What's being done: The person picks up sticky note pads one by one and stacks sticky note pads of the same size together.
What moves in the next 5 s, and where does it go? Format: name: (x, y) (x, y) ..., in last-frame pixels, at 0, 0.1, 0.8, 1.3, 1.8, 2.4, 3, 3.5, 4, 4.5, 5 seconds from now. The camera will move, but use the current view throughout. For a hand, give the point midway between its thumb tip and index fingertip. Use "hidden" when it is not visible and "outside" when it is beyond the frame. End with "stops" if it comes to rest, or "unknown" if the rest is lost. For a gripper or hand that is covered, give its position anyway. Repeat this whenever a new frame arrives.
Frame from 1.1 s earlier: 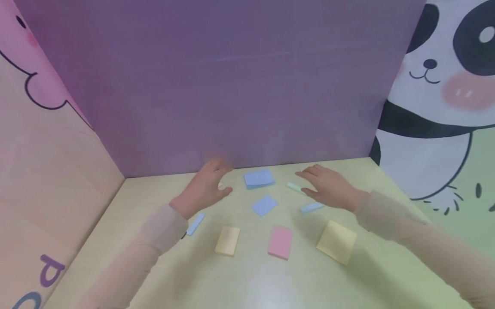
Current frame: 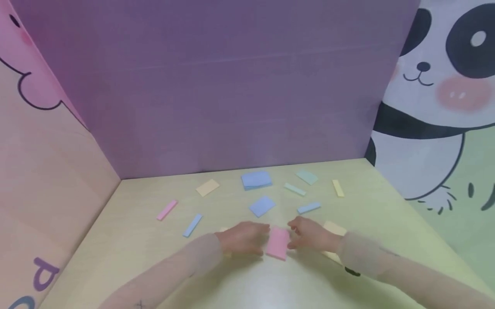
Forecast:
pink sticky note pad: (278, 243) (278, 243) (277, 243) (275, 238) (275, 237) (270, 237) (263, 235) stops
left hand: (268, 241) (272, 242) (274, 245) (270, 244) (271, 243) (267, 242) (259, 238) (258, 236) (258, 234) (259, 208) (259, 209)
right hand: (290, 236) (288, 242) (284, 247) (280, 241) (280, 238) (276, 240) (268, 237) stops

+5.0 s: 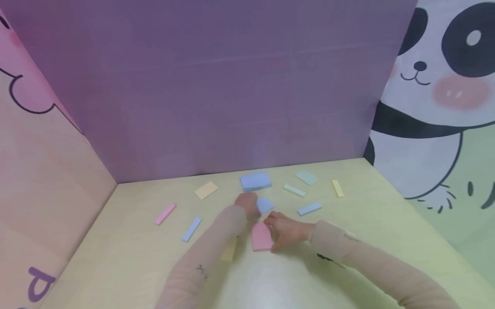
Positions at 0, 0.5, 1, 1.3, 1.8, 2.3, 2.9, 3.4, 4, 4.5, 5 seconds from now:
small blue sticky note pad: (261, 206) (249, 209) (248, 211) (248, 209) (245, 209) (245, 210) stops
left hand: (258, 211) (245, 207) (245, 206) (249, 210) (246, 211) (245, 209) (243, 211) (243, 212) stops

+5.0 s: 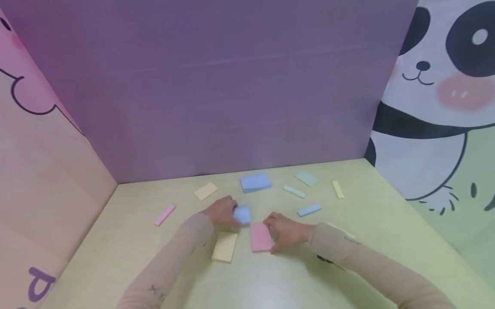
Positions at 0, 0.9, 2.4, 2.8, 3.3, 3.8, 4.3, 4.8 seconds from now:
small blue sticky note pad: (241, 215) (251, 229) (262, 236) stops
left hand: (239, 217) (251, 231) (260, 239) stops

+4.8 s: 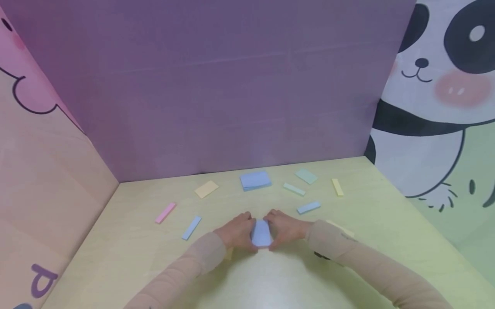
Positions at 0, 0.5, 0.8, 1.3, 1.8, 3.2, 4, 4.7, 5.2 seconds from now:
pale orange sticky note pad: (227, 249) (227, 249) (226, 244) (226, 243) (226, 245) (241, 234) (256, 231) (260, 231) (261, 231)
left hand: (258, 237) (235, 230) (227, 240) (226, 244) (225, 246) (239, 237) (255, 236) (259, 237) (260, 236)

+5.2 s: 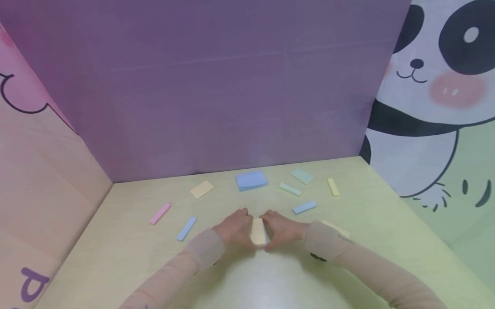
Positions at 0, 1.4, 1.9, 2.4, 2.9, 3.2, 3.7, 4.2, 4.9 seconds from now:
left hand: (256, 237) (254, 237) (254, 237) (254, 238) (254, 236) (254, 236) (234, 199) (199, 186) (202, 194)

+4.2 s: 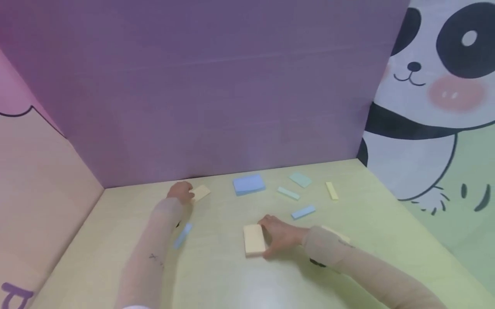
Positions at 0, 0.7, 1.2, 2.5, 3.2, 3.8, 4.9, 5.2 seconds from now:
pale orange sticky note pad: (199, 193) (201, 196) (204, 197) (205, 199) (204, 202) (204, 203) (216, 209) (219, 212)
left hand: (194, 192) (198, 199) (202, 200) (205, 200) (203, 202) (202, 205) (217, 210) (221, 214)

